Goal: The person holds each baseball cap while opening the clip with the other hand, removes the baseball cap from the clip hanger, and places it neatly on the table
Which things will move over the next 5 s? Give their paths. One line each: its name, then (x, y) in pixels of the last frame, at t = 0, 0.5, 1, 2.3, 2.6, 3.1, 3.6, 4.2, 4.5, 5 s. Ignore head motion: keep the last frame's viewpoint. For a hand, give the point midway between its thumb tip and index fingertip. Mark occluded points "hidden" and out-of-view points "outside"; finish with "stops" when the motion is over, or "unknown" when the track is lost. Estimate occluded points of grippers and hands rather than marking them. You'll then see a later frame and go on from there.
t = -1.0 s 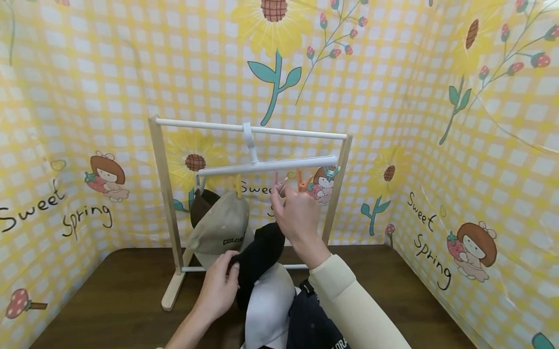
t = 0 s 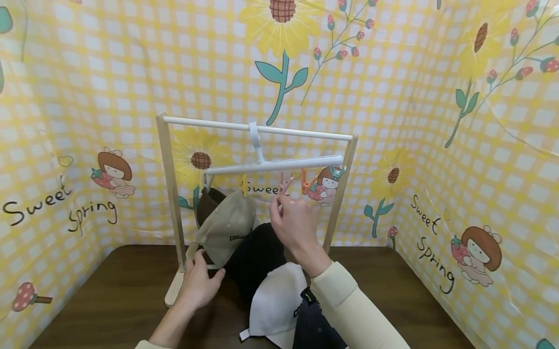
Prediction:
beige Colorado baseball cap: (227, 228) (225, 227) (224, 231) (223, 253) (197, 268) (194, 309) (205, 308) stops
dark brown baseball cap: (208, 205) (208, 205) (208, 205) (208, 205) (208, 205) (208, 205) (208, 205) (205, 242) (213, 241) (225, 237)
white hanger with colored clips: (266, 166) (266, 166) (266, 166) (274, 170) (276, 169) (276, 169) (276, 168) (283, 167) (289, 165) (297, 166)
left hand: (206, 256) (201, 246) (216, 254) (216, 270) (187, 265) (183, 310) unknown
right hand: (265, 202) (267, 206) (245, 200) (243, 193) (242, 195) (242, 196) (243, 196) (247, 197) (253, 196) (261, 195)

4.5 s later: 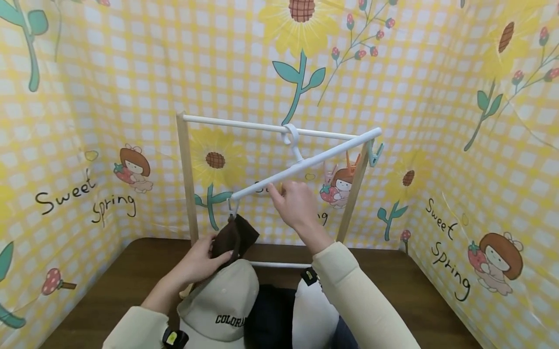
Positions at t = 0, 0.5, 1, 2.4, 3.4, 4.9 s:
dark brown baseball cap: (232, 239) (243, 236) (266, 235) (268, 232) (279, 234) (257, 252)
white hanger with colored clips: (303, 166) (312, 166) (316, 167) stops
left hand: (220, 243) (222, 241) (236, 242) (264, 248) (247, 213) (246, 226)
right hand: (268, 195) (275, 195) (277, 193) (266, 199) (281, 194) (240, 211)

